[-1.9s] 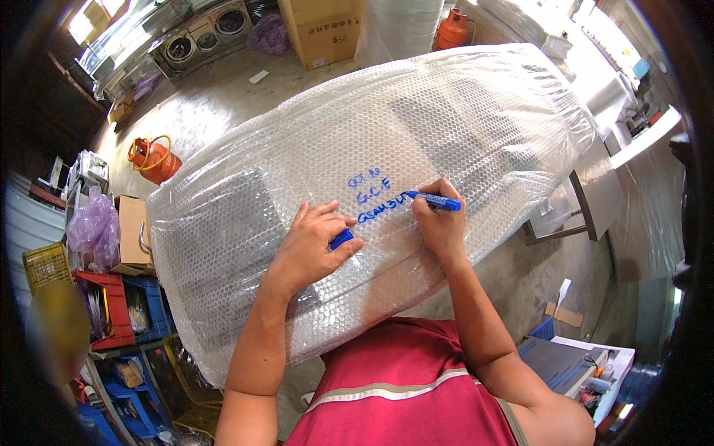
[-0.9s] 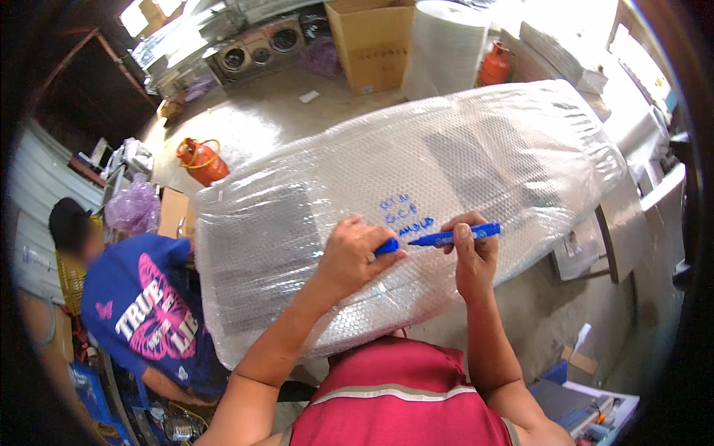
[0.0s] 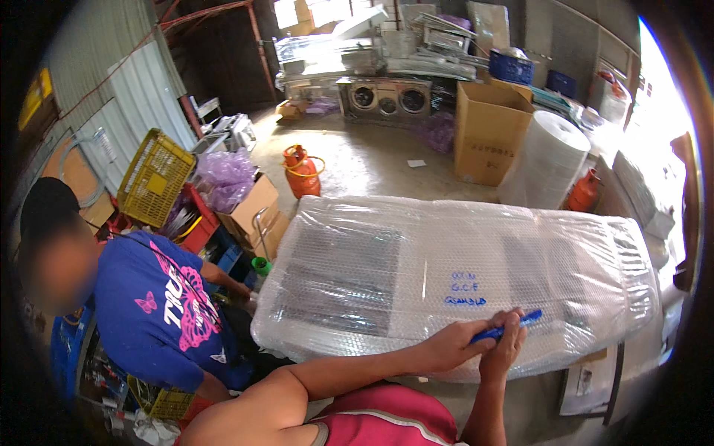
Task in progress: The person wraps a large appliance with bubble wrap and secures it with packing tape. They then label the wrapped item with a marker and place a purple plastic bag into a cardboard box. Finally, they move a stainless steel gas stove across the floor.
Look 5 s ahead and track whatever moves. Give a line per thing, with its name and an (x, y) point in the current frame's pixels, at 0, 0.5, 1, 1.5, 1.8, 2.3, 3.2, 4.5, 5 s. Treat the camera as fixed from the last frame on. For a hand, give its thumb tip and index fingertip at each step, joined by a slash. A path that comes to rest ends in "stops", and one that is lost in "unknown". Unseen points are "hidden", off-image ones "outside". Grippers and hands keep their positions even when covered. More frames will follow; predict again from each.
blue marker: (509, 326) (430, 337) (282, 405) (272, 414) hidden hidden hidden hidden hidden
blue marker cap: (483, 336) (429, 305) hidden hidden hidden hidden hidden hidden hidden
left hand: (492, 340)/(488, 334) (438, 327)/(442, 323) (315, 401)/(312, 403) (293, 413)/(299, 411) (271, 401)/(275, 391) (230, 355)/(235, 347) (256, 240)/(265, 241) (351, 144)/(347, 148) (398, 107)/(396, 109)
right hand: (515, 313)/(504, 321) (480, 338)/(485, 326) (484, 330)/(484, 327) (497, 325)/(494, 325) (486, 318)/(485, 318) (282, 262)/(286, 259) (386, 186)/(386, 187) (406, 102)/(409, 104) (448, 76)/(454, 74)

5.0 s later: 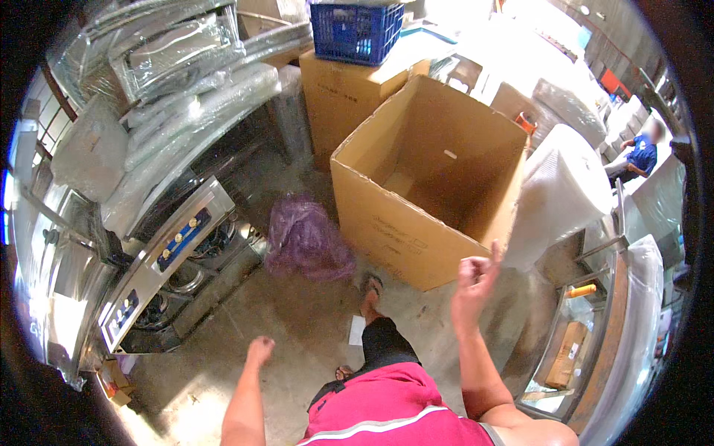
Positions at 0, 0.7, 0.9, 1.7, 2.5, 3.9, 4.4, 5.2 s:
purple plastic bag: (306, 237) (306, 237) (305, 232) (263, 196) (449, 61) (472, 120) (467, 65) (428, 198)
left hand: (273, 342)/(268, 342) (301, 240)/(299, 237) (302, 224)/(301, 220) (225, 144)/(228, 138) outside/(343, 6) (438, 42)/(444, 50) outside (312, 157)/(316, 163)
right hand: (455, 269)/(476, 245) (357, 286)/(369, 277) (354, 298)/(369, 284) (252, 201)/(257, 202) (594, 109)/(593, 112) (522, 169)/(528, 169) (644, 106)/(647, 110) (496, 282)/(498, 291)

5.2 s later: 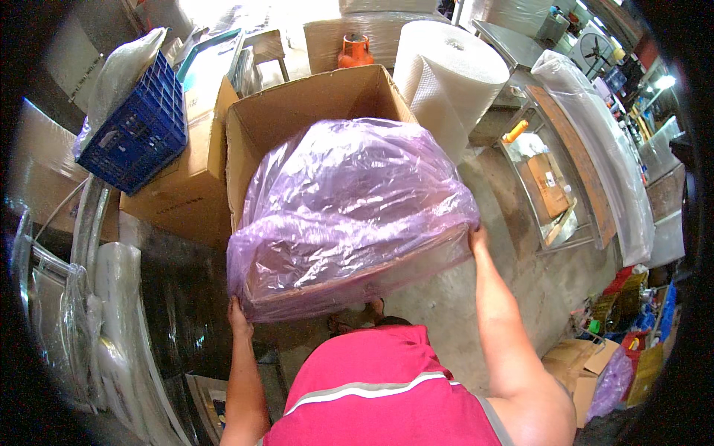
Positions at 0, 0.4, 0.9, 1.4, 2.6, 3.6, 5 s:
purple plastic bag: (351, 217) (350, 217) (347, 216) (338, 225) (275, 271) hidden hidden
stainless steel gas stove: (210, 407) (210, 407) (210, 407) (210, 407) (210, 407) (210, 407) (268, 444)
left hand: (232, 293)/(239, 289) (221, 274)/(227, 272) (238, 270)/(237, 271) (229, 239)/(230, 241) (310, 379)/(305, 376) (397, 440)/(402, 435) outside
right hand: (467, 223)/(473, 225) (480, 221)/(475, 223) (463, 216)/(461, 215) (451, 176)/(446, 176) (241, 216)/(242, 208) outside (232, 424)/(231, 425)

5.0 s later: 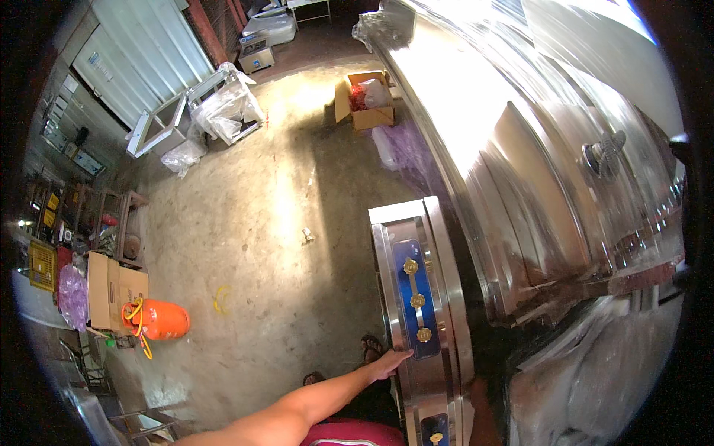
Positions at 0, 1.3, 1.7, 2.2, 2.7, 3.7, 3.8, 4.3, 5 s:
stainless steel gas stove: (424, 346) (348, 309) (284, 229) (248, 139) (261, 81) (293, 34) (292, 33) (301, 18) (318, 4)
left hand: (413, 349)/(408, 351) (298, 335)/(307, 353) (238, 240)/(257, 265) (211, 134)/(224, 151) (231, 67)/(240, 83) (273, 23)/(274, 36) (276, 20)/(275, 34) (289, 11)/(293, 22) outside/(311, 4)
right hand: (464, 383)/(467, 373) (464, 382)/(459, 384) (402, 296)/(392, 322) (317, 162)/(314, 196) (307, 91)/(298, 109) (312, 36)/(303, 46) (313, 34)/(305, 44) (310, 14)/(307, 24) (326, 1)/(323, 7)

